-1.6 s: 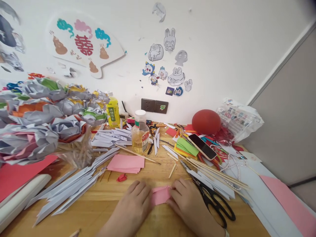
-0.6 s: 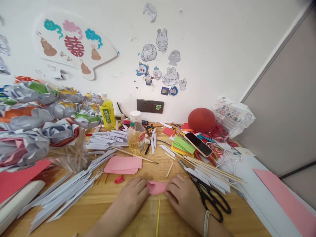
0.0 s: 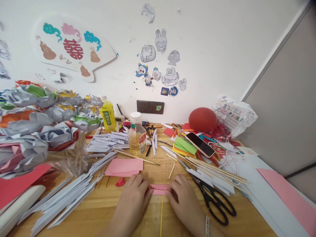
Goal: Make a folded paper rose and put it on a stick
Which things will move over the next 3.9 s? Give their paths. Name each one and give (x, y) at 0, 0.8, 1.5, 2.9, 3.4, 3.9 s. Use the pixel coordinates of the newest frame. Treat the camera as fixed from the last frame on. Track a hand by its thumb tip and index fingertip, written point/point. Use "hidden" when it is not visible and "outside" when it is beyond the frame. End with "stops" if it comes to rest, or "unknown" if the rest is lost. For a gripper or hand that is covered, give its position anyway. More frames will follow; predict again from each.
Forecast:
pink paper folded into a narrow strip: (159, 190) (156, 189) (161, 190) hidden (160, 192) (168, 196)
left hand: (150, 186)/(148, 192) (157, 210)/(155, 198) (148, 209)/(156, 198) (160, 221)/(167, 193) unknown
right hand: (170, 190)/(170, 196) (166, 192)/(165, 196) (176, 196)/(174, 200) (164, 201)/(161, 184) (175, 201)/(169, 189) (178, 209)/(171, 194)

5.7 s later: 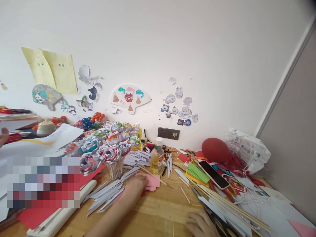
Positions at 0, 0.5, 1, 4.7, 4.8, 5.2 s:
pink paper sheet with folded corners: (150, 180) (150, 180) (151, 180) (166, 207) (166, 207) (166, 210)

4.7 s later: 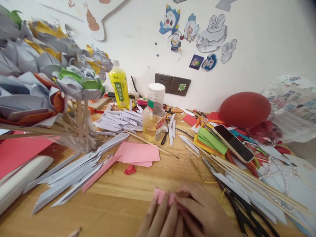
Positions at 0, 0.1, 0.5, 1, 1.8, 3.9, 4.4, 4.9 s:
pink paper sheet with folded corners: (165, 197) (166, 198) (166, 197) (165, 197) (172, 199) hidden hidden hidden
right hand: (184, 205)/(174, 203) (184, 205)/(173, 202) (185, 206)/(172, 199) (184, 206)/(173, 201) (195, 218)/(184, 203) unknown

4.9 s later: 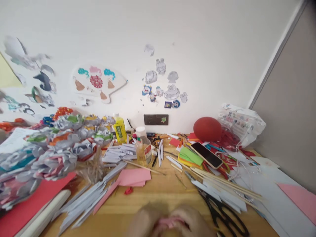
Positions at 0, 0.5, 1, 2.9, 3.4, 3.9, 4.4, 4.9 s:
pink paper sheet with folded corners: hidden (166, 214) (169, 208) hidden hidden (169, 201) (164, 215) (164, 209)

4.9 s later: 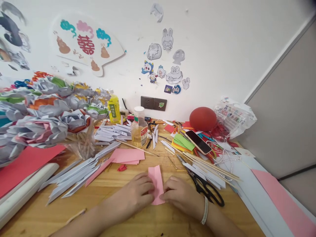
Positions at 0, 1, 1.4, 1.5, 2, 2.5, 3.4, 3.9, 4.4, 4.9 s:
pink paper sheet with folded corners: (156, 184) (157, 183) (157, 183) (157, 183) (156, 183) (156, 182) (158, 177) (157, 179) stops
left hand: (154, 195)/(153, 204) (156, 195)/(153, 198) (155, 192)/(152, 195) (154, 192)/(152, 195) (157, 195)/(153, 195) (157, 194)/(153, 192) (149, 190)/(155, 183) (150, 192)/(153, 196) (152, 188)/(148, 196) (152, 187)/(151, 197)
right hand: (161, 197)/(160, 202) (156, 195)/(161, 195) (156, 190)/(161, 194) (157, 191)/(160, 193) (157, 195)/(160, 193) (161, 190)/(164, 188) (168, 179)/(167, 174) (160, 184)/(159, 189) (160, 192)/(157, 192) (160, 198)/(157, 193)

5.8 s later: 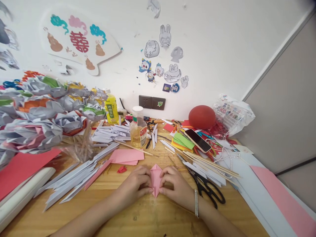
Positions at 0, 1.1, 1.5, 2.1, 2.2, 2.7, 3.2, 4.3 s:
left hand: (156, 189)/(151, 193) (155, 185)/(152, 188) (155, 185)/(152, 187) (155, 183)/(150, 180) (151, 178)/(148, 173) (142, 181)/(154, 171) (150, 182)/(152, 186) (155, 186)/(159, 184)
right hand: (159, 191)/(160, 190) (159, 187)/(161, 189) (157, 196)/(160, 185) (159, 190)/(162, 180) (159, 190)/(162, 181) (164, 189)/(165, 184) (166, 185)/(168, 188) (168, 180)/(167, 185)

